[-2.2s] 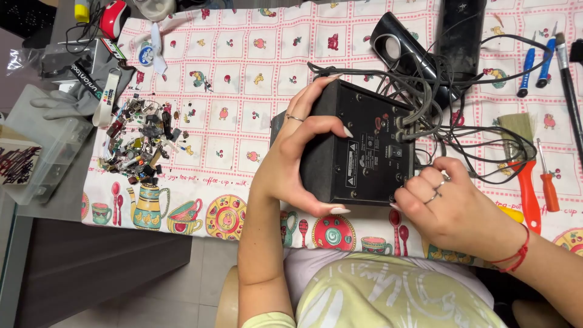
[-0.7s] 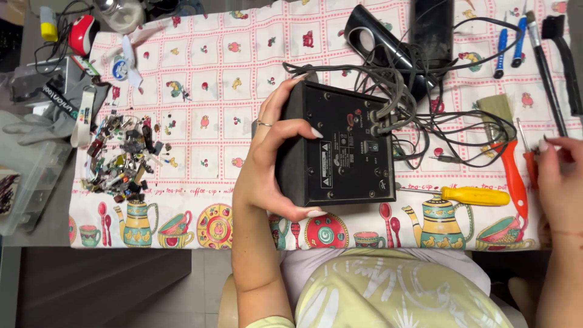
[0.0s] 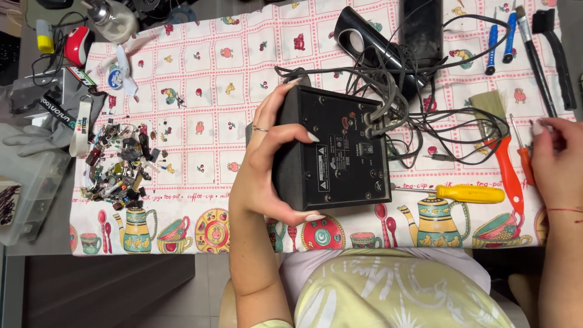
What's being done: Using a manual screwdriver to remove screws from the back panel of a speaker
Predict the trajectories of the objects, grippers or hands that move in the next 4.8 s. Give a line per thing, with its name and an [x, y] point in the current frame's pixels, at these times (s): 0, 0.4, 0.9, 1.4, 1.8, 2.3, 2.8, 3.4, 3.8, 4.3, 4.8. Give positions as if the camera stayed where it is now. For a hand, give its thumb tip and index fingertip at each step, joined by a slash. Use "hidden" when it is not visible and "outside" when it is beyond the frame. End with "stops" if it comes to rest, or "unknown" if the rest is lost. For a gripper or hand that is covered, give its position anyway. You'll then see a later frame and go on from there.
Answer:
black speaker box: [332, 149] [330, 148] [324, 149] [319, 148] [321, 147] [321, 147] [322, 146] [322, 148] [322, 147] [333, 148] [330, 150]
yellow-handled screwdriver: [456, 192] [456, 192] [443, 191] [444, 184] [432, 169] [389, 155] [396, 171] [423, 174] [361, 169] [414, 184] [412, 186]
left hand: [318, 212]/[310, 139] [317, 214]/[309, 139] [310, 215]/[299, 141] [303, 213]/[294, 140] [303, 214]/[297, 140] [306, 212]/[297, 140] [313, 213]/[304, 139] [317, 214]/[307, 143] [319, 213]/[308, 141] [333, 213]/[325, 142] [336, 214]/[327, 142]
right hand: [540, 126]/[542, 121] [527, 150]/[526, 130] [447, 206]/[447, 184] [460, 199]/[461, 181] [466, 197]/[466, 167] [468, 203]/[455, 172] [481, 212]/[471, 173] [475, 200]/[479, 176] [499, 177]/[481, 150] [488, 200]/[484, 174] [479, 198]/[489, 167]

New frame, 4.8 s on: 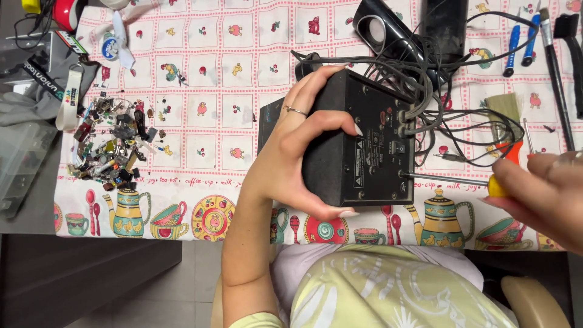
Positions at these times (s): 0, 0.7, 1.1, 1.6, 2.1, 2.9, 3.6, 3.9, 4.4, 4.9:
yellow-handled screwdriver: [503, 186] [511, 180] [500, 174] [509, 179] [507, 180] [506, 176] [504, 179] [508, 174] [507, 173] [536, 169]
right hand: [493, 200]/[505, 170] [503, 186]/[503, 204] [533, 157]/[493, 133] [504, 188]/[517, 190] [520, 172]/[519, 151] [500, 189]/[507, 138] [552, 150]/[535, 168] [490, 192]/[528, 151] [508, 169]/[519, 147] [519, 182]/[532, 166]

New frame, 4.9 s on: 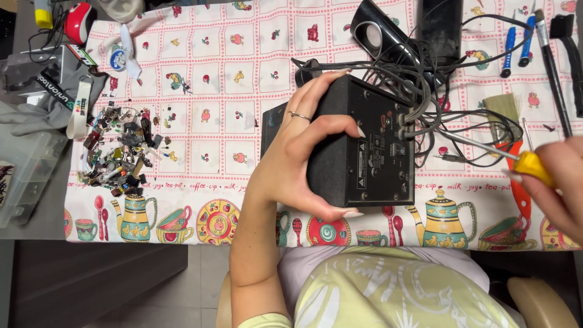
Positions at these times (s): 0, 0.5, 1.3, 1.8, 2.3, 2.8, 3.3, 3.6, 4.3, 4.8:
yellow-handled screwdriver: [535, 167] [458, 200] [462, 173] stops
small orange-handled screwdriver: hidden [534, 159] [520, 166] [441, 197] [435, 201] [441, 217] [419, 204] [422, 204] [451, 198] [455, 186]
left hand: [357, 210]/[357, 133] [358, 209]/[357, 133] [360, 209]/[357, 133] [361, 209]/[360, 131] [362, 209]/[359, 133] [361, 207]/[359, 130] [362, 207]/[359, 131] [356, 206]/[356, 131] [352, 207]/[351, 132] [345, 210]/[347, 133]
right hand: [519, 181]/[533, 164] [454, 211]/[461, 186] [513, 176]/[507, 158] [452, 220]/[432, 194] [445, 218]/[426, 192] [434, 216]/[416, 191] [422, 209]/[427, 202] [420, 207]/[440, 203] [437, 199]/[423, 185] [440, 189]/[420, 179]

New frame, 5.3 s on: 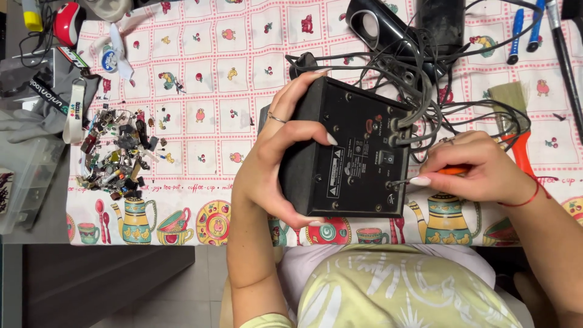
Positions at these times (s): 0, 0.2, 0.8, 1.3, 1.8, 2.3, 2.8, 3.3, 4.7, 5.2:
black speaker box: [343, 149] [341, 150] [339, 149] [353, 151] [357, 164] [363, 165] [356, 166] [350, 163] [357, 163] [346, 163]
small orange-handled screwdriver: [445, 172] [445, 172] [448, 197] [432, 196] [426, 198] [438, 221] [428, 190] [443, 185] [438, 149] [440, 159]
left hand: [323, 222]/[330, 142] [318, 222]/[326, 142] [316, 218]/[320, 141] [351, 220]/[336, 144] [373, 232]/[347, 158] [377, 235]/[353, 162] [355, 239]/[337, 159] [329, 234]/[325, 154] [340, 238]/[340, 153] [327, 233]/[327, 153]
right hand: [424, 179]/[423, 179] [421, 181]/[427, 183] [420, 197]/[440, 212] [428, 194]/[437, 216] [424, 194]/[435, 216] [422, 203]/[438, 223] [427, 192]/[431, 201] [435, 189]/[445, 196] [422, 170]/[433, 148] [415, 183]/[449, 154]

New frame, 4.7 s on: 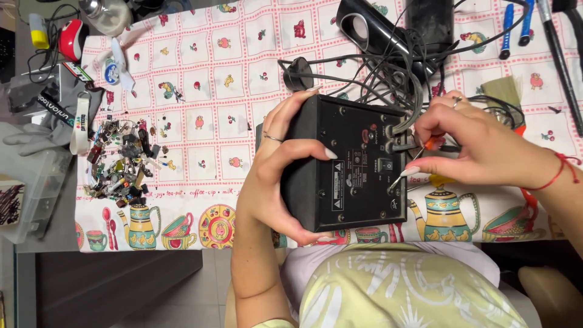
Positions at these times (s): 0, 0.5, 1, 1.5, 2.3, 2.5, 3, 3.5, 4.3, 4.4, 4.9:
black speaker box: [344, 163] [333, 163] [338, 163] [343, 164] [353, 167] [358, 167] [353, 166] [359, 166] [360, 166] stops
yellow-handled screwdriver: [443, 179] [443, 179] [443, 179] [443, 179] [470, 185] [527, 194] [506, 221] [517, 197] [532, 216] [555, 219] [519, 202]
small orange-handled screwdriver: [429, 147] [432, 156] [431, 166] [499, 131] [537, 148] stops
left hand: [330, 236]/[327, 154] [318, 232]/[315, 155] [320, 233]/[319, 155] [323, 238]/[325, 156] [339, 235]/[335, 157] [343, 236]/[340, 157] [337, 237]/[334, 155] [341, 236]/[339, 156] [338, 235]/[334, 159] [341, 235]/[336, 158] [342, 235]/[339, 157]
right hand: [415, 167]/[425, 145] [409, 181]/[440, 151] [407, 177]/[426, 174] [473, 136]/[482, 136] [461, 193]/[474, 172] [500, 202]/[506, 174] [494, 230]/[469, 201] [497, 201]/[475, 194] [483, 214]/[468, 185] [483, 226]/[460, 190] [468, 216]/[494, 195]

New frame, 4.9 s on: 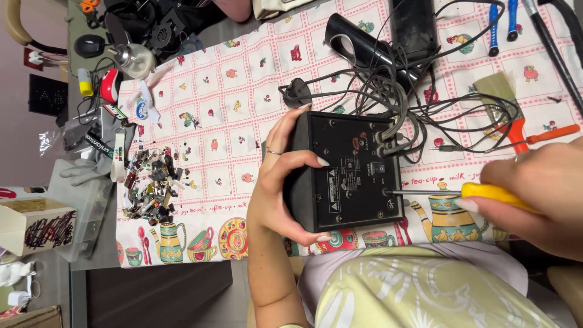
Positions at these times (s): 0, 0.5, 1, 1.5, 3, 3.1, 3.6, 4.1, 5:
black speaker box: [343, 170] [334, 172] [335, 169] [335, 169] [330, 170] [333, 169] [329, 170] [336, 170] [326, 168]
yellow-handled screwdriver: [486, 192] [475, 177] [486, 199] [472, 194] [441, 196] [468, 183] [445, 199] [480, 198] [475, 192]
left hand: [328, 234]/[320, 164] [316, 235]/[310, 165] [325, 235]/[315, 163] [331, 233]/[321, 162] [330, 233]/[317, 164] [336, 234]/[323, 163] [334, 236]/[321, 165] [343, 234]/[329, 163] [328, 232]/[315, 162]
right hand: [468, 213]/[495, 190] [497, 157]/[478, 146] [494, 212]/[484, 176] [470, 214]/[467, 185] [474, 196]/[457, 160] [483, 200]/[474, 160] [456, 220]/[460, 164] [470, 224]/[507, 203] [469, 212]/[488, 194]

